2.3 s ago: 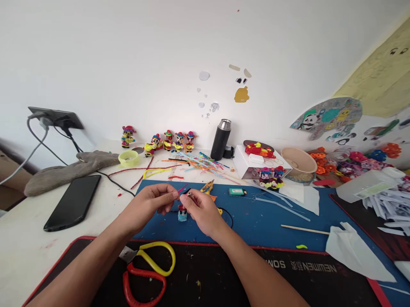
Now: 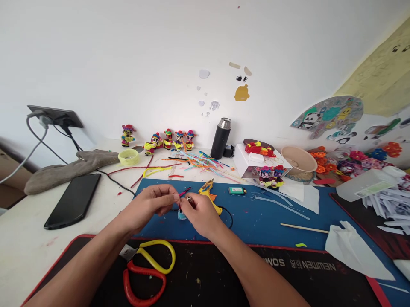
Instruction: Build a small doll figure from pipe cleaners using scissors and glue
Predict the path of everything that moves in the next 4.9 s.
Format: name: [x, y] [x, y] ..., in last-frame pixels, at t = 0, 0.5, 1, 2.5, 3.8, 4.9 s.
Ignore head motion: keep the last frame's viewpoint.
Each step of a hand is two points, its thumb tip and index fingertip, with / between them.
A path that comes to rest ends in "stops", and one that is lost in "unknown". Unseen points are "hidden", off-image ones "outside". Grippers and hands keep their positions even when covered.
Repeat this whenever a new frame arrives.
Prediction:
pink lighter: [190, 200] [184, 199] [184, 195] [188, 197] [197, 184] [196, 186]
short pink pipe cleaner: [181, 195] [177, 189] [176, 189] [182, 195] [181, 195] [179, 191]
left hand: [181, 196]/[176, 203] [176, 191]/[172, 197] [176, 191]/[171, 197] [181, 196]/[176, 203] [181, 196]/[175, 203] [182, 187]/[172, 198]
right hand: [179, 200]/[189, 211] [176, 202]/[179, 207] [177, 197]/[176, 204] [181, 200]/[190, 210] [189, 184]/[193, 193] [188, 185]/[191, 194]

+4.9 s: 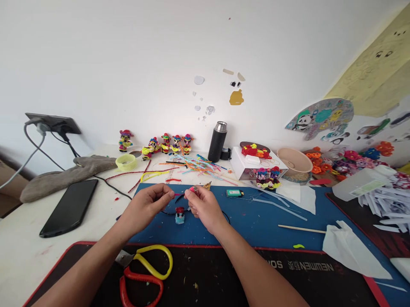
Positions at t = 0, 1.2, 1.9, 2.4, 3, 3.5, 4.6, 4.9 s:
pink lighter: [193, 189] [194, 190] [202, 183] [198, 189] [198, 188] [197, 188] [147, 225] [148, 236]
short pink pipe cleaner: [176, 195] [181, 196] [178, 194] [180, 196] [180, 196] [181, 195] [159, 171] [154, 171]
left hand: [179, 191]/[169, 202] [179, 196]/[180, 199] [177, 195]/[175, 203] [180, 196]/[178, 204] [181, 197]/[177, 205] [180, 196]/[176, 205] [156, 175]/[158, 180] [150, 173]/[153, 179]
right hand: [185, 189]/[188, 198] [187, 190]/[193, 198] [193, 183]/[194, 191] [188, 188]/[191, 193] [189, 188]/[193, 194] [187, 187]/[191, 193] [137, 235]/[141, 227] [143, 233]/[146, 227]

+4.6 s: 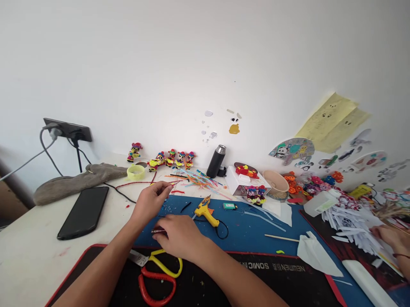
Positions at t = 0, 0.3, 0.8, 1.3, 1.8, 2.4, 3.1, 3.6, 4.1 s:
scissors with red and yellow handles: [152, 267] [152, 267] [145, 264] [157, 261] [191, 215] [188, 218] [195, 218] stops
pink lighter: [158, 230] [158, 241] stops
short pink pipe cleaner: [175, 182] [171, 182] [173, 183] [161, 176] [175, 187] [173, 184] [177, 187] [183, 193] [184, 196]
left hand: [175, 185]/[172, 190] [169, 183]/[168, 189] [172, 185]/[169, 190] [160, 177]/[158, 179] [177, 188]/[173, 189] [176, 184]/[172, 188] [178, 187]/[172, 195] [183, 194]/[177, 203] [184, 196]/[179, 204]
right hand: [153, 237]/[155, 232] [160, 235]/[160, 231] [146, 290]/[153, 266] [158, 284]/[161, 267] [195, 213]/[193, 214] [187, 210]/[174, 213] [195, 209]/[180, 214] [191, 212]/[180, 219] [190, 212]/[181, 220]

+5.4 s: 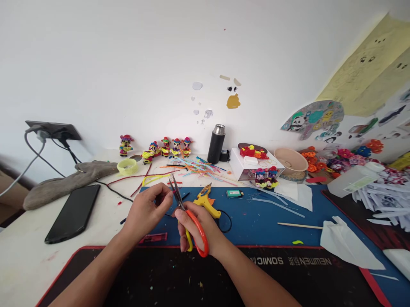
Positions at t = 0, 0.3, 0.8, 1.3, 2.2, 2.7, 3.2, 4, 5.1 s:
scissors with red and yellow handles: [186, 217] [186, 217] [188, 215] [186, 220] [182, 227] [183, 228] [184, 228] [185, 222] [160, 260]
short pink pipe cleaner: [174, 192] [174, 192] [173, 191] [176, 192] [177, 200] [179, 201] [180, 201] hidden hidden
left hand: [172, 192]/[169, 201] [174, 191]/[169, 201] [169, 183]/[174, 189] [181, 192]/[172, 200] [180, 199]/[174, 207] [181, 200]/[176, 208] [182, 200]/[177, 208] [162, 188]/[161, 194] [164, 185]/[163, 189]
right hand: [173, 212]/[174, 218] [173, 212]/[175, 219] [176, 208]/[177, 215] [170, 216]/[175, 219] [171, 225]/[172, 223] [172, 226]/[172, 223] [172, 224]/[173, 223] [174, 216]/[173, 218] [137, 284]/[144, 277]

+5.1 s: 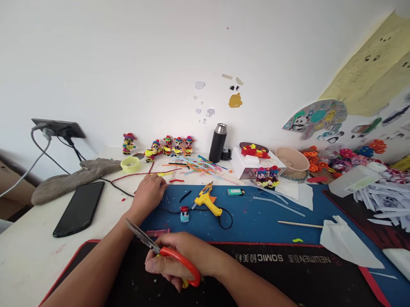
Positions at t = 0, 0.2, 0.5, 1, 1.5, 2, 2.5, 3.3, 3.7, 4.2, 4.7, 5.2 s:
scissors with red and yellow handles: [163, 254] [163, 255] [162, 252] [150, 259] [138, 270] [145, 263] stops
short pink pipe cleaner: hidden hidden [139, 172] [132, 166] [157, 175] [164, 180] [178, 191] [188, 190] [186, 193] [188, 189] [184, 195] [185, 195]
left hand: [166, 183]/[166, 187] [157, 173]/[156, 177] [136, 165]/[138, 166] [130, 167]/[135, 163] [154, 177]/[158, 175] [169, 183]/[169, 179] [182, 190]/[181, 185] [181, 193]/[181, 190] [183, 193]/[183, 194] [179, 192]/[179, 195] [181, 194]/[181, 196] [183, 194]/[184, 195]
right hand: [142, 275]/[149, 270] [142, 274]/[149, 270] [138, 273]/[150, 258] [138, 279]/[154, 254] [133, 285]/[143, 256] [167, 208]/[166, 214] [179, 191]/[179, 193] [188, 186]/[191, 191] [186, 189]/[189, 193] [189, 187]/[190, 191] [187, 194]/[185, 195] [188, 195]/[187, 197]

